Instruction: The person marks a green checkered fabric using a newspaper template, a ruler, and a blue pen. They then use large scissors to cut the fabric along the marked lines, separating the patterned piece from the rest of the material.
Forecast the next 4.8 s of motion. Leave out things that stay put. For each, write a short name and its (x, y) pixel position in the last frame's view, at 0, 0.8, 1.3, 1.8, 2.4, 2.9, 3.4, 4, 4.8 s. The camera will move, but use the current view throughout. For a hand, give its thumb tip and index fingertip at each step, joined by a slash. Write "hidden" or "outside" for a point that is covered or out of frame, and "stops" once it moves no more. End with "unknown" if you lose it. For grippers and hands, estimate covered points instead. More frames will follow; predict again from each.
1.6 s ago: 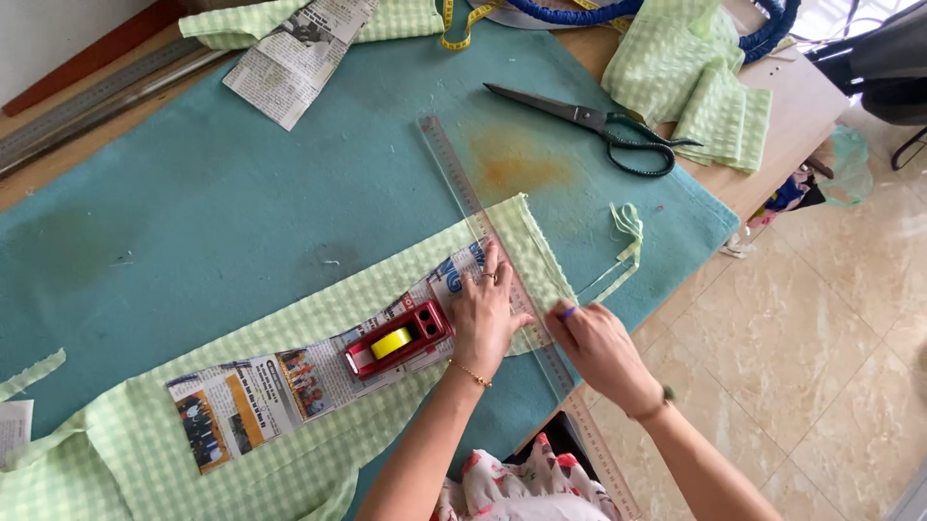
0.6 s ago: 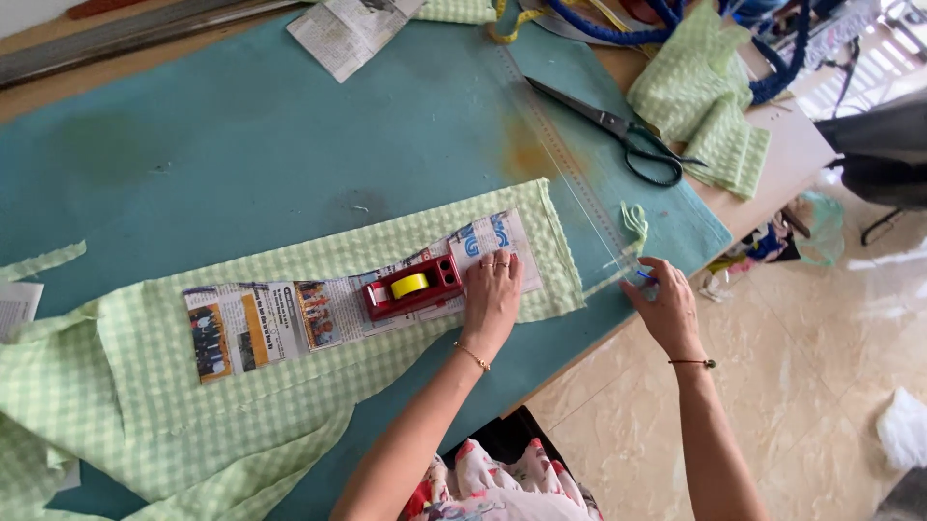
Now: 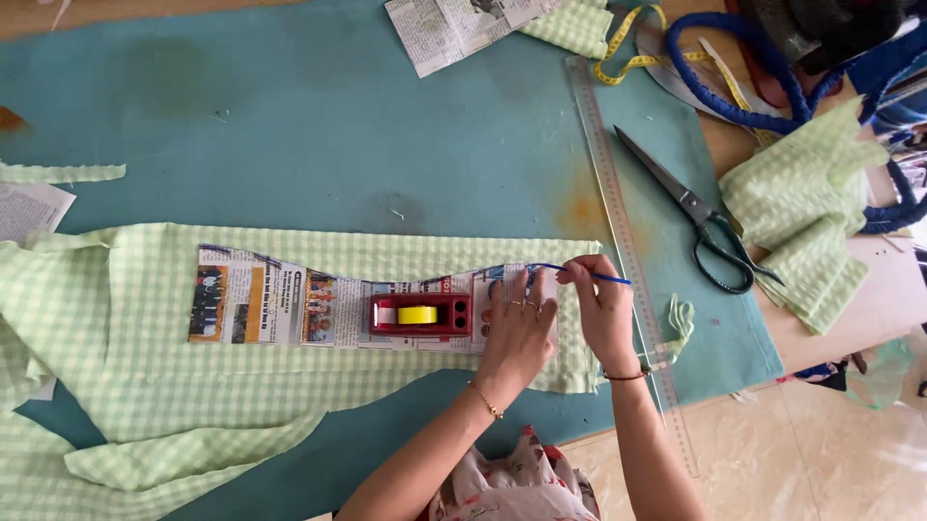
thin blue pen: (584, 272) (574, 271) (587, 271) (545, 265) (551, 266) (543, 266) (508, 268) (515, 268) (540, 289)
left hand: (543, 331)/(544, 300) (541, 328)/(543, 276) (543, 331)/(544, 278) (545, 332)/(542, 283) (544, 333)/(542, 291) (548, 332)/(541, 285) (558, 334)/(544, 287) (552, 334)/(547, 295) (484, 393)/(488, 380)
right hand: (574, 264)/(571, 267) (563, 268)/(566, 267) (576, 267)/(580, 268) (534, 265)/(536, 263) (538, 266)/(540, 263) (529, 266)/(532, 265) (497, 270)/(499, 268) (503, 269)/(508, 268) (533, 286)/(527, 285)

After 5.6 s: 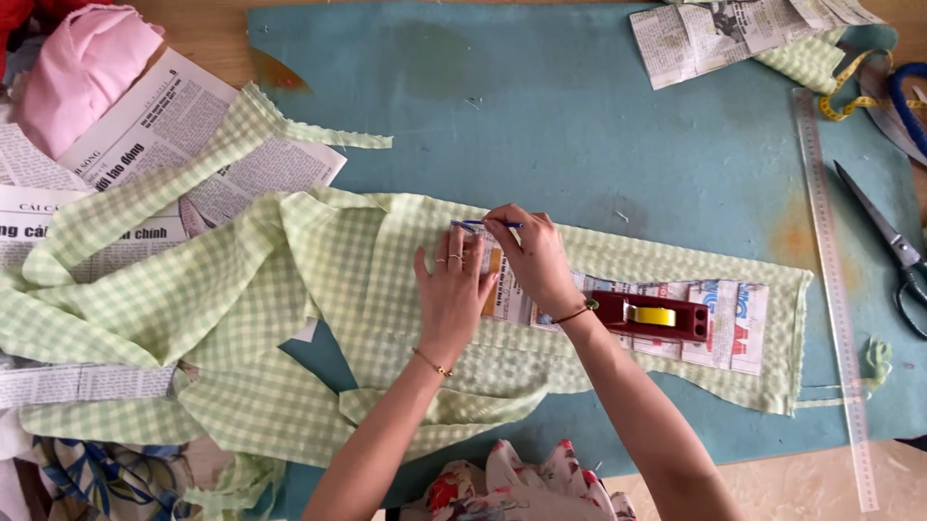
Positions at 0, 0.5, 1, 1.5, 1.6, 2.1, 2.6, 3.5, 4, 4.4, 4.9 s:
thin blue pen: (492, 223) (484, 220) (498, 222) (515, 227) (490, 221) (477, 205) (534, 232) (544, 241) (582, 260) (617, 270) (647, 281)
left hand: (495, 275)/(475, 236) (500, 275)/(481, 233) (503, 276)/(483, 231) (504, 277)/(486, 233) (503, 277)/(485, 235) (504, 279)/(487, 234) (506, 279)/(489, 236) (513, 283)/(522, 255) (536, 300)/(545, 258) (538, 294)/(548, 265) (541, 300)/(548, 271)
right hand: (490, 223)/(492, 220) (480, 221)/(481, 219) (497, 222)/(498, 222) (510, 228)/(518, 230) (490, 222)/(503, 225) (469, 200)/(476, 199) (528, 233)/(536, 232) (544, 244)/(547, 240) (580, 262)/(584, 259) (614, 272)/(617, 270) (643, 282)/(645, 281)

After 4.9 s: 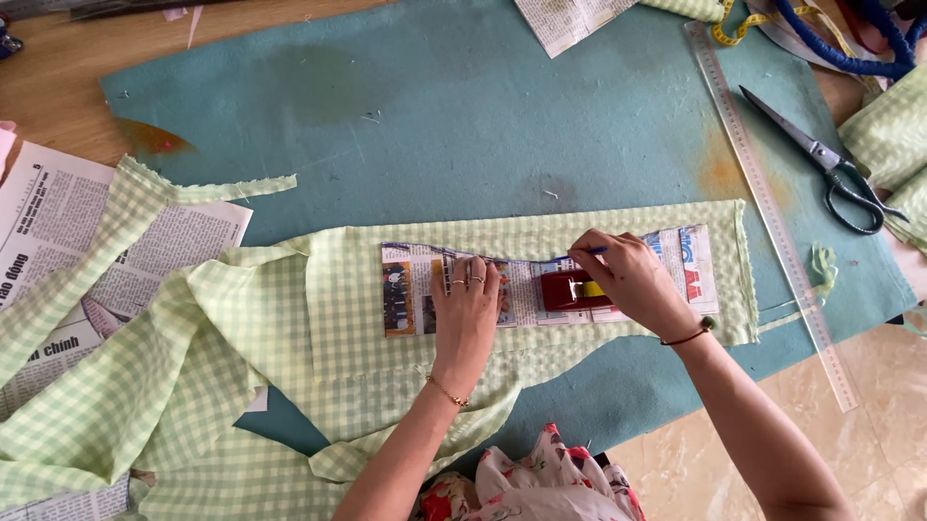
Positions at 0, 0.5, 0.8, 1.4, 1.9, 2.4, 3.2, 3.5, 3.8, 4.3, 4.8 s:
thin blue pen: (579, 253) (599, 248) (595, 249) (603, 247) (625, 246) (654, 239) (687, 227) (671, 230) (674, 229) (683, 225) (714, 217)
left hand: (487, 295)/(486, 265) (493, 295)/(485, 264) (496, 296)/(509, 261) (526, 296)/(538, 270) (522, 299)/(539, 271) (516, 302)/(540, 271) (610, 278)/(611, 260) (696, 309)/(675, 264) (695, 297)/(671, 253) (685, 286)/(675, 245) (693, 290)/(677, 245)
right hand: (575, 256)/(578, 253) (595, 250)/(598, 249) (591, 254)/(592, 251) (605, 252)/(602, 247) (629, 251)/(626, 245) (653, 245)/(650, 241) (685, 234)/(681, 227) (669, 236)/(667, 231) (672, 240)/(670, 232) (683, 232)/(680, 226) (712, 223)/(710, 219)

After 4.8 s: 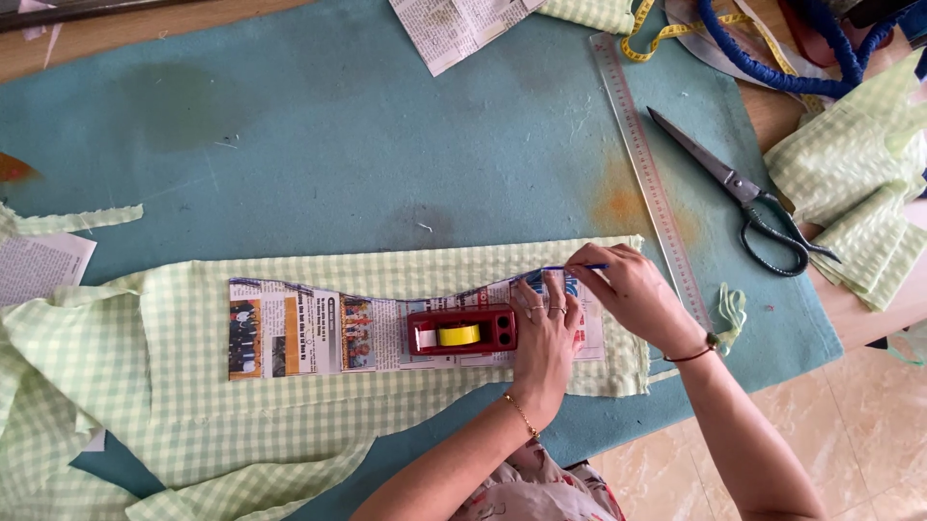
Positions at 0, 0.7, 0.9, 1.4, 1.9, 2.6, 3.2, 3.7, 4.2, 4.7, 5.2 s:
thin blue pen: (577, 266) (594, 267) (592, 268) (638, 275) (627, 397) (608, 387) (623, 385) (649, 412) (547, 419) (509, 398) (507, 393)
left hand: (577, 334)/(561, 286) (577, 333)/(568, 279) (575, 333)/(567, 279) (576, 339)/(576, 282) (573, 344)/(586, 292) (576, 350)/(591, 290) (573, 348)/(592, 289) (570, 335)/(592, 303) (467, 428)/(466, 388) (472, 418)/(472, 378) (472, 415)/(471, 377)
right hand: (572, 273)/(574, 267) (588, 274)/(591, 268) (587, 277)/(589, 268) (632, 279)/(634, 275) (622, 394)/(619, 389) (602, 383)/(605, 379) (615, 380)/(620, 380) (644, 401)/(643, 398) (550, 419)/(542, 413) (504, 395)/(504, 389) (501, 389)/(504, 383)

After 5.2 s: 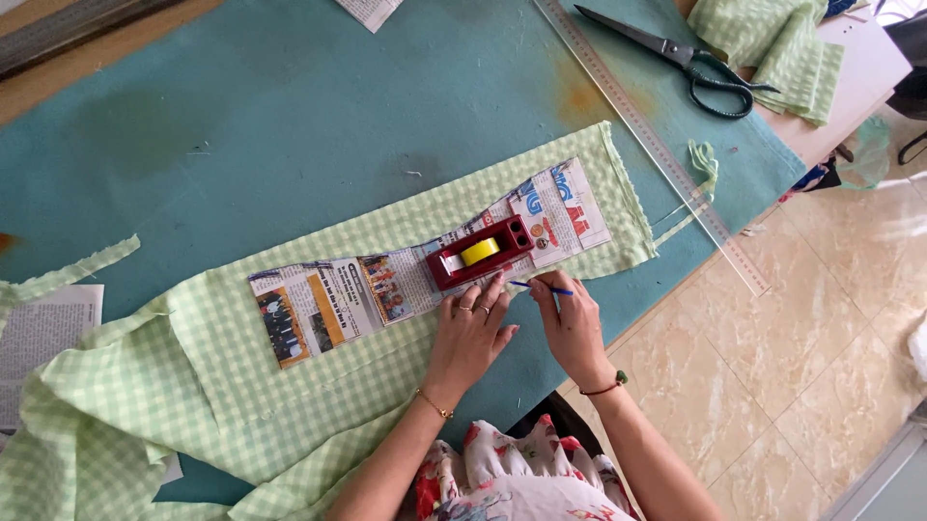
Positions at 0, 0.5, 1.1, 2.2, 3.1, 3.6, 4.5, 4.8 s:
thin blue pen: (542, 288) (579, 278) (589, 268) (600, 273) (520, 292) (536, 296) (452, 324) (441, 328)
left hand: (514, 327)/(503, 292) (520, 322)/(509, 290) (541, 291)/(547, 270) (530, 318)/(535, 295) (477, 349)/(460, 312) (476, 352)/(460, 316) (427, 360)/(407, 318) (420, 361)/(404, 316)
right hand: (536, 286)/(536, 282) (575, 273)/(574, 273) (586, 262)/(583, 264) (601, 263)/(596, 266) (516, 287)/(517, 287) (533, 292)/(533, 289) (448, 320)/(447, 318) (436, 322)/(436, 319)

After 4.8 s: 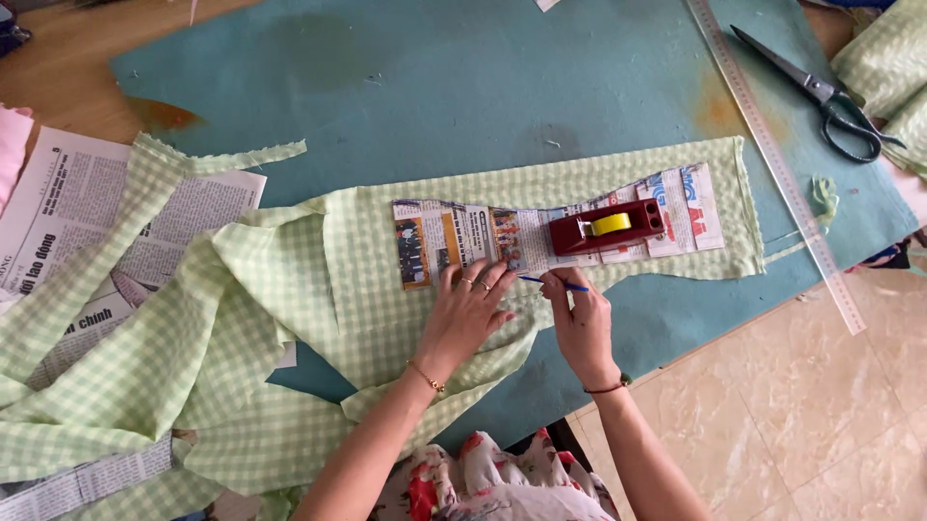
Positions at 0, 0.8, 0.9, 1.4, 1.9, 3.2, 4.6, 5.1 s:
thin blue pen: (553, 284) (589, 276) (581, 278) (513, 287) (513, 282) (458, 289) (486, 287) (525, 234)
left hand: (516, 315)/(510, 269) (513, 314)/(507, 269) (506, 315)/(498, 267) (473, 314)/(470, 272) (462, 305)/(466, 271) (430, 281)/(435, 264) (419, 282)/(429, 261) (442, 280)/(422, 261)
right hand: (551, 277)/(549, 275) (590, 266)/(587, 268) (580, 270)/(579, 271) (509, 278)/(510, 279) (511, 276)/(512, 276) (456, 284)/(457, 281) (481, 282)/(485, 281) (528, 233)/(519, 237)

